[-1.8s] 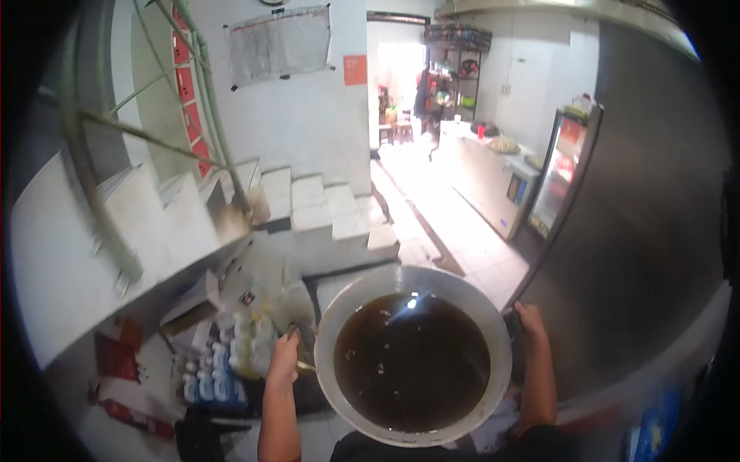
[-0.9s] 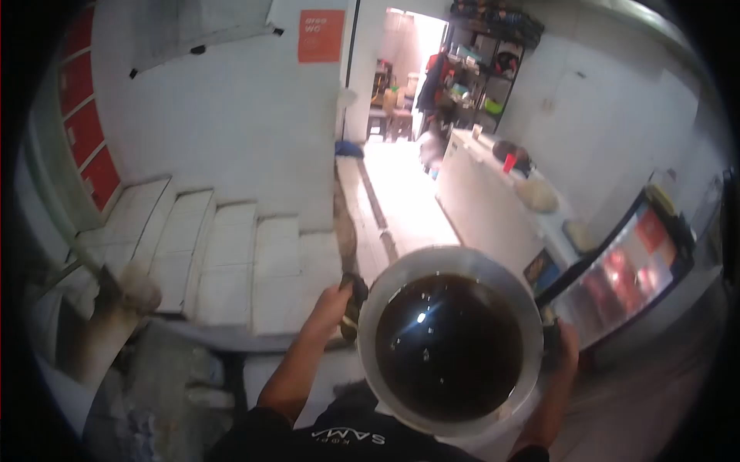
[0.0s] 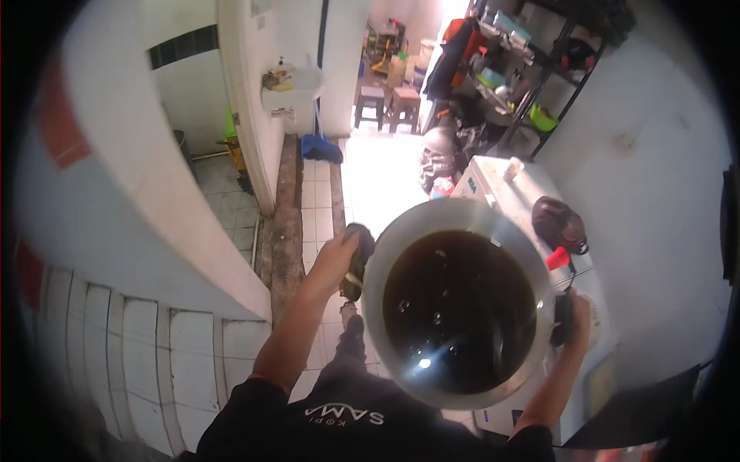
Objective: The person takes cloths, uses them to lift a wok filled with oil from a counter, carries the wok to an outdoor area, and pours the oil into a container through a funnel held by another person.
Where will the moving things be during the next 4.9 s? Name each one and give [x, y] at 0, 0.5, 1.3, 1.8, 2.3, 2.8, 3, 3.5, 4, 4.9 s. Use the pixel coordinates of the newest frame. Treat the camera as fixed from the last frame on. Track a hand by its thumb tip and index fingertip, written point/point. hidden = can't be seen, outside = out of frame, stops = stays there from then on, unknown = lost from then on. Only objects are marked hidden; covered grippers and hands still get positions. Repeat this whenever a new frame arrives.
large metal wok: [458, 304] [432, 129] [404, 55] [399, 56] [395, 59] [391, 55] [384, 54] [369, 44] [370, 40] [387, 38]
olive green cloth: [356, 259] [375, 103] [371, 44] [368, 47] [368, 45] [365, 43] [363, 44] [351, 35] [350, 31] [372, 31]
dark grey cloth: [562, 318] [506, 151] [444, 65] [438, 63] [437, 70] [428, 64] [420, 63] [398, 55] [396, 49] [403, 45]
left hand: [356, 235]/[366, 242] [375, 92]/[380, 98] [369, 42]/[372, 45] [367, 43]/[369, 45] [367, 42]/[368, 45] [365, 41]/[367, 43] [363, 41]/[364, 44] [352, 33]/[353, 35] [352, 30]/[353, 32] [372, 30]/[373, 31]
right hand: [573, 291]/[564, 298] [508, 133]/[504, 141] [446, 60]/[445, 63] [438, 57]/[437, 61] [437, 62]/[435, 65] [432, 57]/[430, 61] [423, 57]/[421, 60] [403, 51]/[401, 54] [400, 44]/[399, 47] [406, 43]/[407, 46]

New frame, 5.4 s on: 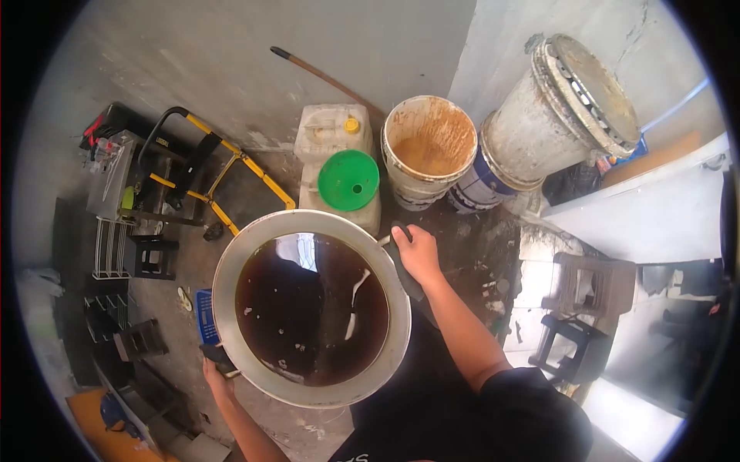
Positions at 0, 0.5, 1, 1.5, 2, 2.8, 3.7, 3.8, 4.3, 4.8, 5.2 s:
large metal wok: [311, 308] [282, 288] [293, 274] [297, 263] [296, 256] [299, 252] [301, 251] [301, 252] [288, 247] [277, 236] [272, 233]
olive green cloth: [217, 358] [197, 297] [201, 265] [203, 253] [201, 239] [204, 233] [212, 241] [212, 242] [201, 228] [203, 204] [201, 196]
dark grey cloth: [402, 261] [389, 263] [404, 260] [402, 257] [396, 249] [398, 249] [398, 246] [397, 246] [381, 251] [369, 260] [367, 259]
left hand: [209, 351]/[212, 342] [191, 290]/[199, 286] [198, 256]/[206, 254] [200, 244]/[208, 239] [199, 238]/[207, 234] [202, 227]/[210, 226] [209, 231]/[217, 229] [208, 233]/[216, 230] [198, 221]/[206, 220] [202, 194]/[207, 198] [200, 186]/[204, 191]
right hand: [396, 229]/[406, 240] [390, 235]/[400, 246] [411, 237]/[416, 251] [410, 229]/[415, 240] [406, 223]/[414, 231] [409, 223]/[413, 231] [406, 219]/[413, 229] [405, 220]/[412, 231] [392, 227]/[399, 238] [384, 237]/[388, 248] [383, 238]/[386, 249]

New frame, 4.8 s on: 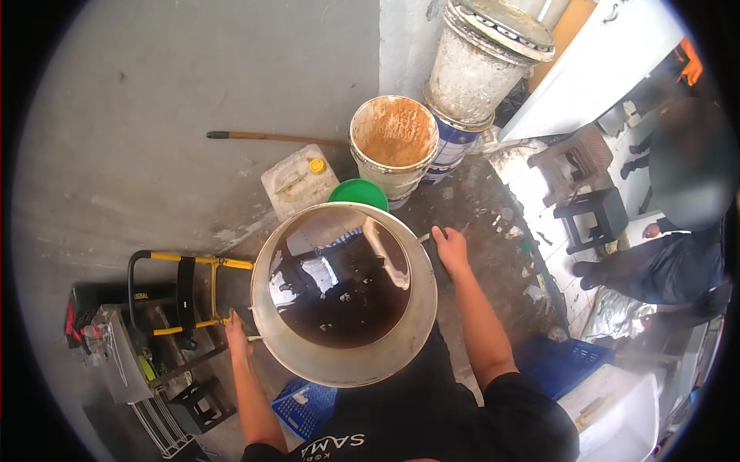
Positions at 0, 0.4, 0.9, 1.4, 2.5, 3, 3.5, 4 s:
olive green cloth: [243, 320] [236, 314] [237, 310] [234, 303] stops
left hand: [234, 312]/[242, 313] [228, 305]/[235, 308] [230, 301]/[237, 302] [229, 295]/[236, 296] stops

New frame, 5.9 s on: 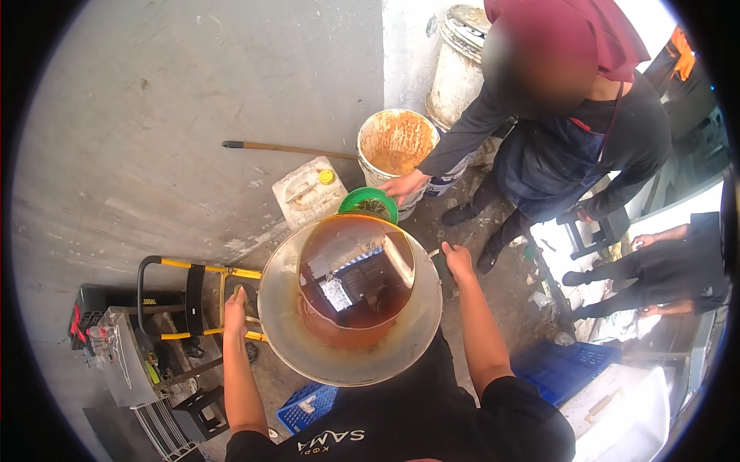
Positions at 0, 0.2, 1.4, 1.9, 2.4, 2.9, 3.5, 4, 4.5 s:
dark grey cloth: [443, 264] [442, 265] [444, 265] [444, 264] [456, 260] [451, 248] [457, 242] [467, 241] [472, 237]
left hand: [242, 288]/[249, 290] [241, 289]/[249, 290] [240, 287]/[242, 290] [241, 284]/[245, 287] [244, 289]/[253, 293] [247, 298]/[257, 307] [249, 306]/[259, 315] [246, 303]/[258, 311] [246, 298]/[257, 307]
right hand: [444, 242]/[453, 247] [444, 243]/[452, 247] [445, 243]/[453, 247] [443, 242]/[451, 246] [447, 235]/[451, 240] [441, 229]/[446, 235] [442, 224]/[448, 232] [453, 222]/[457, 231] [459, 219]/[464, 227]

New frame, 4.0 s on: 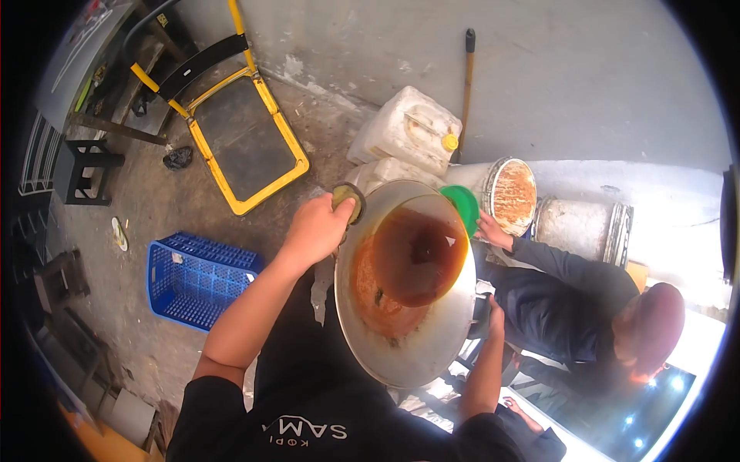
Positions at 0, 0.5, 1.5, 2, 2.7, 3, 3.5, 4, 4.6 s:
large metal wok: [405, 284] [407, 283] [416, 286] [418, 289] [428, 290] [430, 288] [431, 277] [448, 273] [456, 279]
olive green cloth: [347, 203] [355, 201] [364, 199] [372, 203] [390, 206] [395, 204] [418, 198] [453, 188] [505, 205]
dark grey cloth: [482, 313] [480, 310] [483, 314] [481, 315] [481, 316] [482, 313] [472, 306] [470, 304] [461, 303]
left hand: [350, 199]/[337, 212] [360, 197]/[345, 209] [374, 190]/[360, 201] [388, 187]/[378, 197] [406, 182]/[400, 202] [409, 180]/[404, 199] [436, 172]/[433, 183] [477, 162]/[470, 168] [533, 179]/[524, 184]
right hand: [491, 295]/[482, 299] [490, 293]/[481, 297] [492, 296]/[487, 301] [490, 296]/[486, 301] [491, 296]/[486, 302] [491, 293]/[488, 298] [479, 285]/[477, 291] [473, 288]/[469, 294] [467, 285]/[458, 290]

